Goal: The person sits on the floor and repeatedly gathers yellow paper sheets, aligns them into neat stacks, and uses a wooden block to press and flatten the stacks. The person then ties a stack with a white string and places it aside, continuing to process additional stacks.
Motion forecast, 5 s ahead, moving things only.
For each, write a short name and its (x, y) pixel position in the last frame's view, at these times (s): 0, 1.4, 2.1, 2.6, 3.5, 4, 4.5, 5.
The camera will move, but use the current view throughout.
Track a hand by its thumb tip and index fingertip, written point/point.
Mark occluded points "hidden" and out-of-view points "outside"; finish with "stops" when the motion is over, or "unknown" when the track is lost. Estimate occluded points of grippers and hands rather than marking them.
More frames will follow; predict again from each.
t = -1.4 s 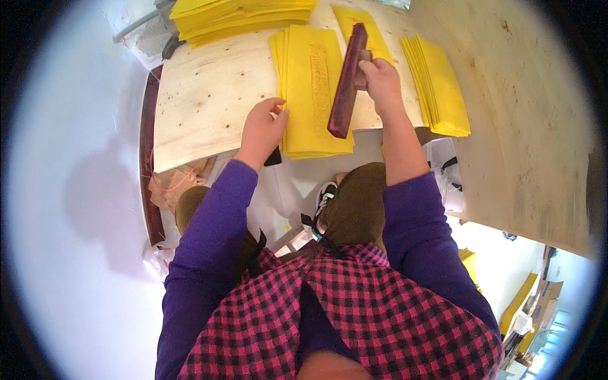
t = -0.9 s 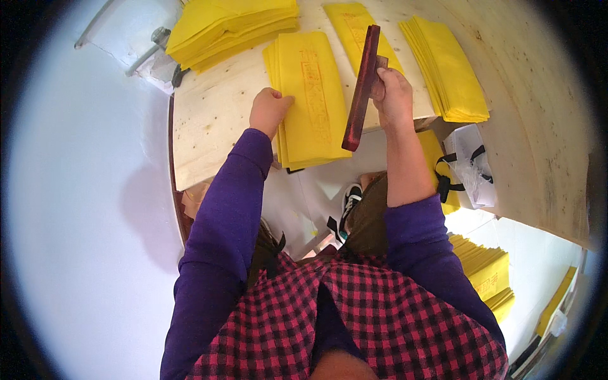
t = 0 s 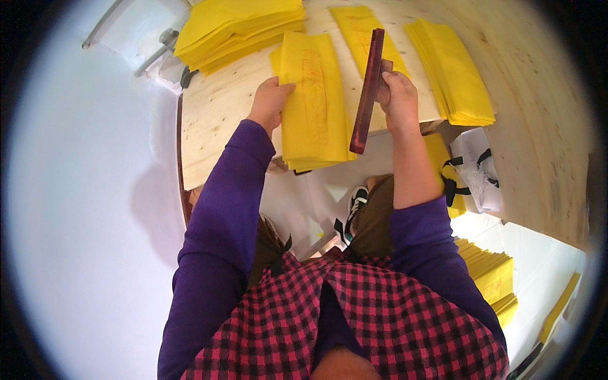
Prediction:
dark red wooden stamp block: (369, 90) (351, 92) (349, 95) (332, 87) (322, 97) (329, 89) (362, 83) (369, 82)
folded yellow paper bundle: (313, 97) (207, 136) (212, 134) (205, 133) stops
folded yellow paper bundle: hidden (304, 104) (304, 104) (304, 104) (304, 104) (304, 104) (316, 102) (281, 113)
left hand: (293, 84)/(298, 80) (282, 143)/(276, 144) (211, 134)/(204, 124) (294, 152)/(288, 157) (311, 159)/(299, 169) (309, 158)/(302, 164) (300, 107)/(299, 115) (264, 96)/(267, 84)
right hand: (386, 72)/(382, 76) (359, 73)/(361, 76) (356, 78)/(357, 81) (327, 71)/(341, 69) (314, 84)/(325, 78) (325, 71)/(338, 70) (375, 62)/(372, 68) (383, 60)/(378, 64)

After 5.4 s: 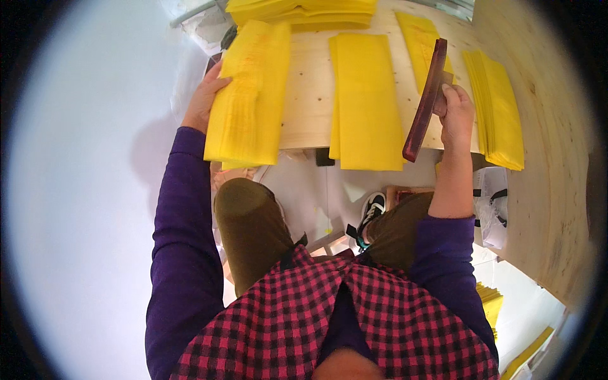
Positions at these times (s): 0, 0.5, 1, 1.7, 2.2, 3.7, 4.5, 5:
dark red wooden stamp block: (427, 98) (422, 98) (411, 101) (377, 89) (373, 97) (435, 102) (431, 102) (416, 100)
folded yellow paper bundle: (369, 100) (369, 100) (369, 100) (369, 100) (369, 100) (364, 98) (245, 103) (246, 104)
left hand: (231, 79)/(235, 60) (228, 102)/(229, 87) (225, 95)/(217, 80) (344, 169)/(337, 179) (334, 162)/(327, 172) (342, 76)/(341, 68) (224, 97)/(228, 85) (227, 96)/(231, 86)
right hand: (445, 82)/(441, 84) (436, 83)/(431, 83) (421, 86)/(420, 90) (373, 72)/(383, 68) (366, 81)/(376, 78) (452, 89)/(448, 93) (447, 85)/(442, 87) (428, 84)/(426, 88)

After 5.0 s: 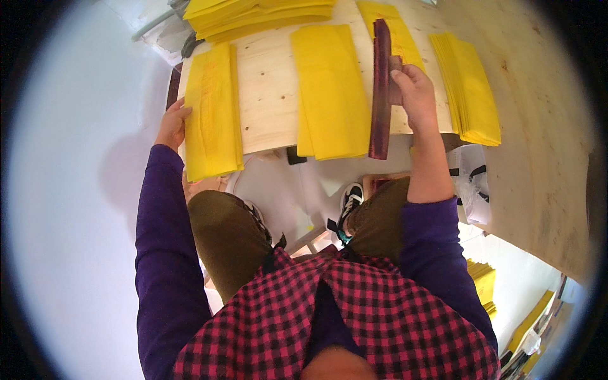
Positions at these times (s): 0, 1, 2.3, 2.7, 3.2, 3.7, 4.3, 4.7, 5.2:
dark red wooden stamp block: (382, 87) (342, 87) (386, 91) (387, 92) (383, 90) (380, 91) (339, 80) (339, 88) (341, 84)
folded yellow paper bundle: (333, 90) (333, 90) (328, 90) (294, 84) (191, 106) (205, 110) stops
left hand: (190, 106)/(194, 95) (215, 134)/(219, 125) (315, 84)/(311, 86) (278, 73)/(281, 58) (178, 112)/(178, 88) (189, 116)/(187, 98) (259, 131)/(255, 110) (269, 137)/(269, 121) (278, 136)/(279, 123)
right hand: (393, 70)/(392, 74) (335, 73)/(344, 68) (398, 74)/(398, 81) (401, 75)/(400, 80) (394, 73)/(394, 79) (390, 75)/(390, 78) (336, 64)/(348, 62) (333, 72)/(344, 70) (338, 65)/(350, 64)

